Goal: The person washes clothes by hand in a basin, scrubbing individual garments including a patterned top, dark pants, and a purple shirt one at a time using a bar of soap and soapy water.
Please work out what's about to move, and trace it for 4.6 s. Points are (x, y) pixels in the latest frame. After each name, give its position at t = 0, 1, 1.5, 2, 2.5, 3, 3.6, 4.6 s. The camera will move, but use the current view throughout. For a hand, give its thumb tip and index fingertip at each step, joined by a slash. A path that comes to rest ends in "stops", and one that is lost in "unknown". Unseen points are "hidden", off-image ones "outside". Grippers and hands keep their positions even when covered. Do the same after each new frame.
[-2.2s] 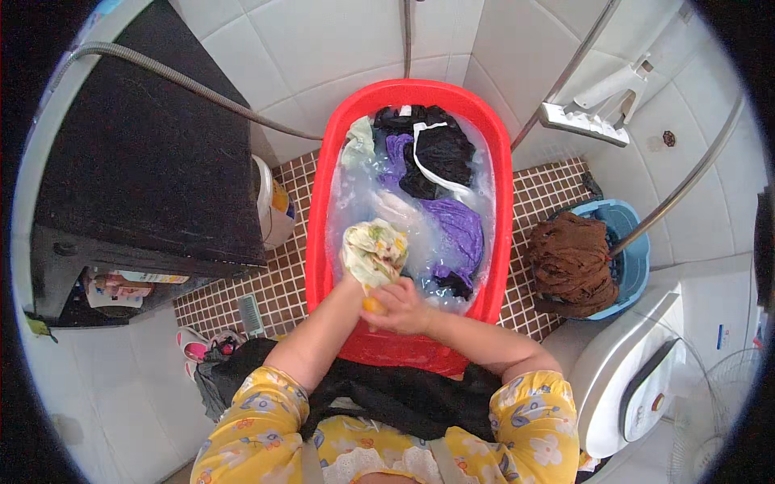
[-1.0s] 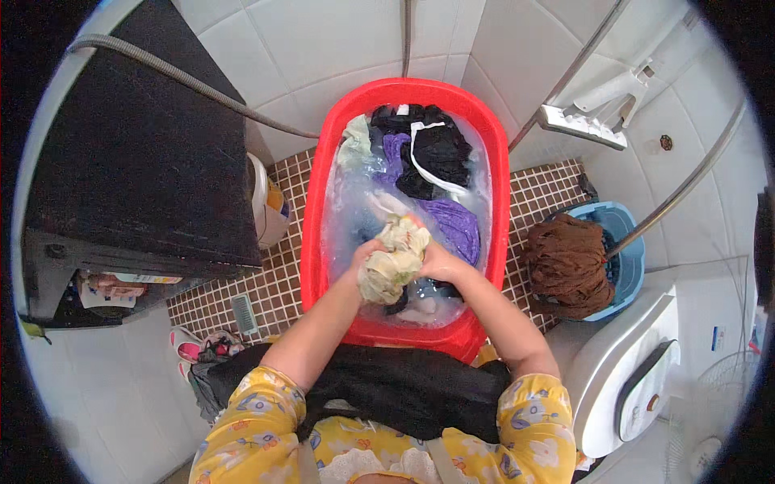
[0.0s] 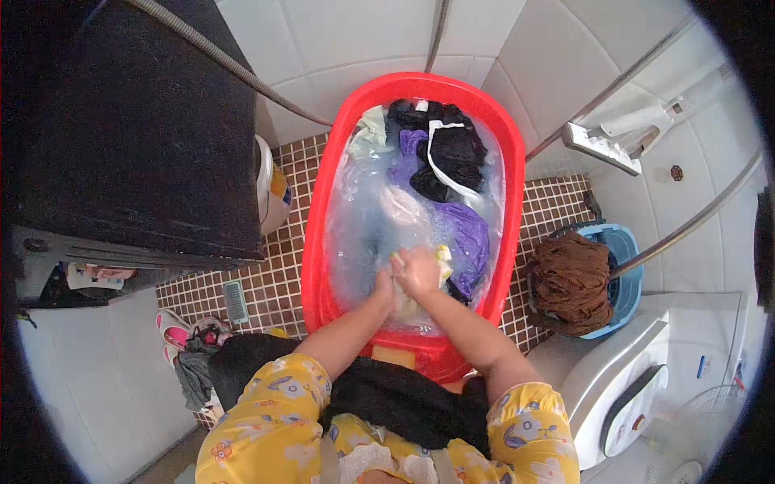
cream and yellow patterned top: (421, 273) (407, 296) (413, 265) (394, 267) (407, 272) (389, 256) (403, 258) (421, 253)
left hand: (390, 260)/(411, 260) (392, 263)/(409, 268) (391, 254)/(410, 258) (401, 266)/(405, 268) (380, 253)/(395, 260) (379, 263)/(381, 257) (375, 263)/(386, 243) (367, 256)/(381, 247)
right hand: (393, 265)/(398, 257) (395, 266)/(397, 255) (434, 246)/(436, 236) (386, 276)/(397, 252) (414, 250)/(421, 244) (379, 275)/(380, 245) (434, 258)/(436, 243) (462, 246)/(469, 244)

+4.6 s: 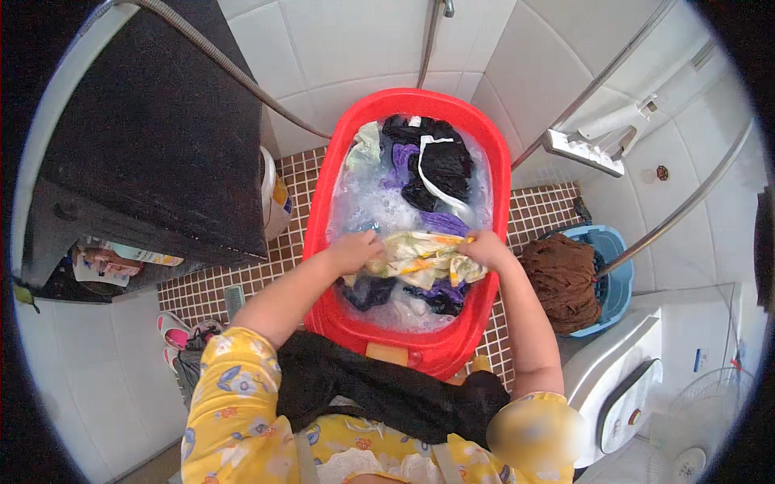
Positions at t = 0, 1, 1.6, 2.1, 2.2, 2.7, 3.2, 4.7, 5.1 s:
cream and yellow patterned top: (419, 259) (389, 265) (382, 270) (382, 283) (397, 279) (421, 243) (475, 216) (481, 280) (490, 228)
left hand: (369, 261)/(382, 253) (377, 264)/(383, 252) (372, 266)/(367, 247) (373, 280)/(369, 266) (377, 283)/(369, 261) (417, 265)/(390, 207) (435, 256)/(430, 231) (547, 250)/(583, 237) (497, 259)/(532, 210)
right hand: (457, 252)/(464, 251) (441, 275)/(445, 259) (418, 265)/(408, 253) (417, 273)/(418, 267) (432, 266)/(435, 254) (449, 214)/(459, 198) (559, 204)/(584, 172) (382, 263)/(452, 204) (422, 235)/(451, 209)

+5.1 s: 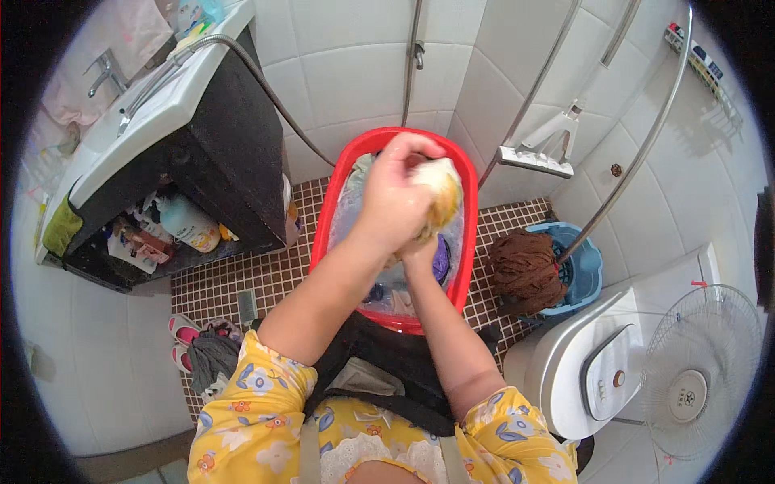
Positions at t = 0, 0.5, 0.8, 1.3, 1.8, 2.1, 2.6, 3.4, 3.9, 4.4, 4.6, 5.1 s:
cream and yellow patterned top: (437, 196) (409, 237) (408, 221) (395, 228) (402, 239) (397, 245) (400, 250) (399, 244) (391, 242) (403, 243) (399, 241) (393, 252)
left hand: (425, 187)/(433, 156) (383, 271)/(368, 213) (419, 265)/(375, 210) (381, 227)/(375, 214) (383, 232)/(384, 218) (402, 253)/(401, 231) (402, 277)/(415, 254) (386, 243)/(393, 227) (383, 236)/(391, 209) (393, 247)/(400, 216) (404, 258)/(400, 224) (404, 274)/(415, 250)
right hand: (399, 218)/(420, 202) (425, 214)/(436, 203) (425, 206)/(421, 193) (420, 243)/(421, 226) (438, 218)/(416, 224) (432, 226)/(428, 225) (423, 227)/(421, 219) (429, 220)/(412, 236) (416, 235)/(403, 237) (429, 228)/(419, 228) (429, 226)/(426, 231) (421, 220)/(423, 226)

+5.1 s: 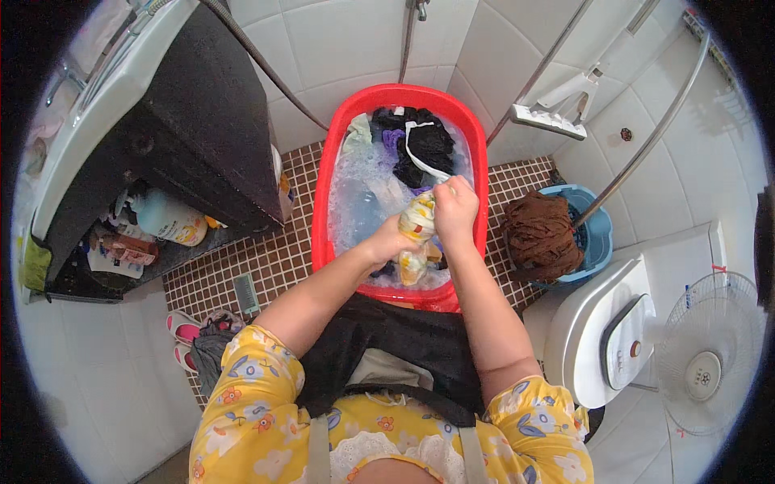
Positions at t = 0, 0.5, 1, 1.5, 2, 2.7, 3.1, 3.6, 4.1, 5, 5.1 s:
cream and yellow patterned top: (417, 229) (421, 220) (419, 185) (425, 182) (426, 188) (219, 262) (198, 380) (203, 404) (203, 404) (203, 404) hidden
pale pink garment: (389, 194) (389, 194) (389, 194) (389, 194) (389, 194) (389, 194) (389, 194) (389, 194) (389, 194) (386, 214) (393, 222)
left hand: (424, 249)/(433, 220) (418, 248)/(432, 218) (423, 218)/(426, 193) (428, 214)/(410, 192) (422, 213)/(397, 195) (214, 285)/(196, 274) (213, 368)/(200, 366) (254, 382)/(250, 382) (301, 279)/(302, 268) (372, 241)/(374, 234) (372, 245)/(374, 237)
right hand: (440, 187)/(442, 195) (444, 180)/(444, 178) (400, 238)/(393, 213) (390, 220)/(391, 204) (399, 220)/(404, 210) (432, 258)/(442, 233) (432, 266)/(443, 245) (449, 260)/(461, 244) (446, 253)/(460, 238) (448, 244)/(460, 230) (449, 246)/(461, 233)

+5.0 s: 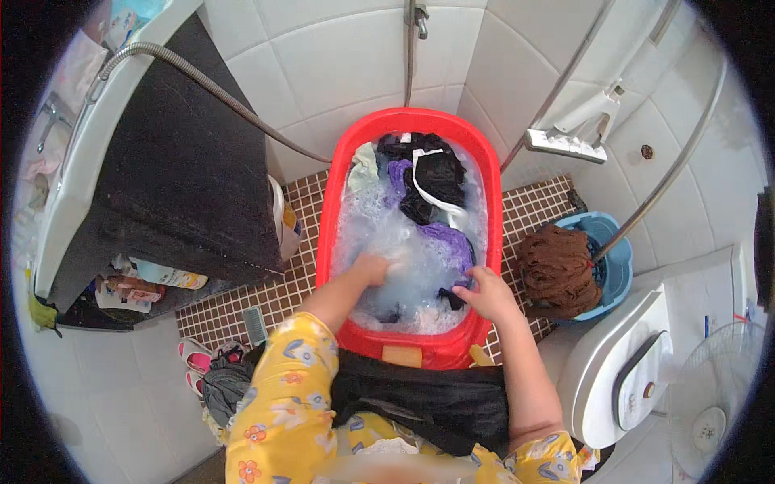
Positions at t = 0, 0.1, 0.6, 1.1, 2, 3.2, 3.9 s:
navy garment with patch: (387, 307) (387, 307) (387, 307) (378, 290) (423, 328) (403, 296) (424, 272)
pale pink garment: (396, 257) (402, 271) (395, 263) (389, 247) (389, 247) (389, 247) hidden
left hand: (384, 279)/(387, 270) (383, 286)/(386, 277) (383, 216)/(375, 205) (363, 292)/(378, 270) (381, 181)/(398, 174) (421, 313)/(434, 291) (375, 165)/(370, 168)
right hand: (460, 292)/(474, 275) (462, 293)/(475, 277) (452, 296)/(466, 278) (450, 295)/(464, 278) (417, 306)/(444, 251) (463, 331)/(464, 315) (524, 208)/(525, 209)

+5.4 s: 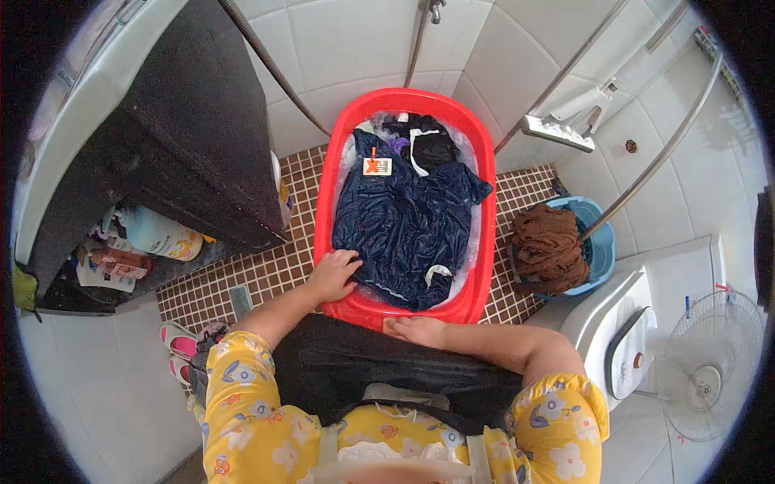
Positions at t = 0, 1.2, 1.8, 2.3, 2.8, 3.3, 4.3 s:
yellow soap bar: (395, 327) (411, 335) (366, 253) (395, 212) (368, 221) (455, 188) (477, 217)
navy garment with patch: (403, 227) (402, 228) (404, 210) (403, 221) (401, 218) (397, 225) (412, 218)
left hand: (354, 286)/(360, 267) (351, 282)/(356, 265) (355, 298)/(346, 292) (351, 297)/(344, 291) (350, 297)/(343, 291) (352, 298)/(345, 290) (405, 281)/(404, 246)
right hand: (402, 341)/(390, 327) (408, 345)/(401, 338) (354, 262)/(342, 250) (377, 210)/(384, 199) (369, 224)/(361, 216) (444, 186)/(451, 182) (472, 194)/(474, 194)

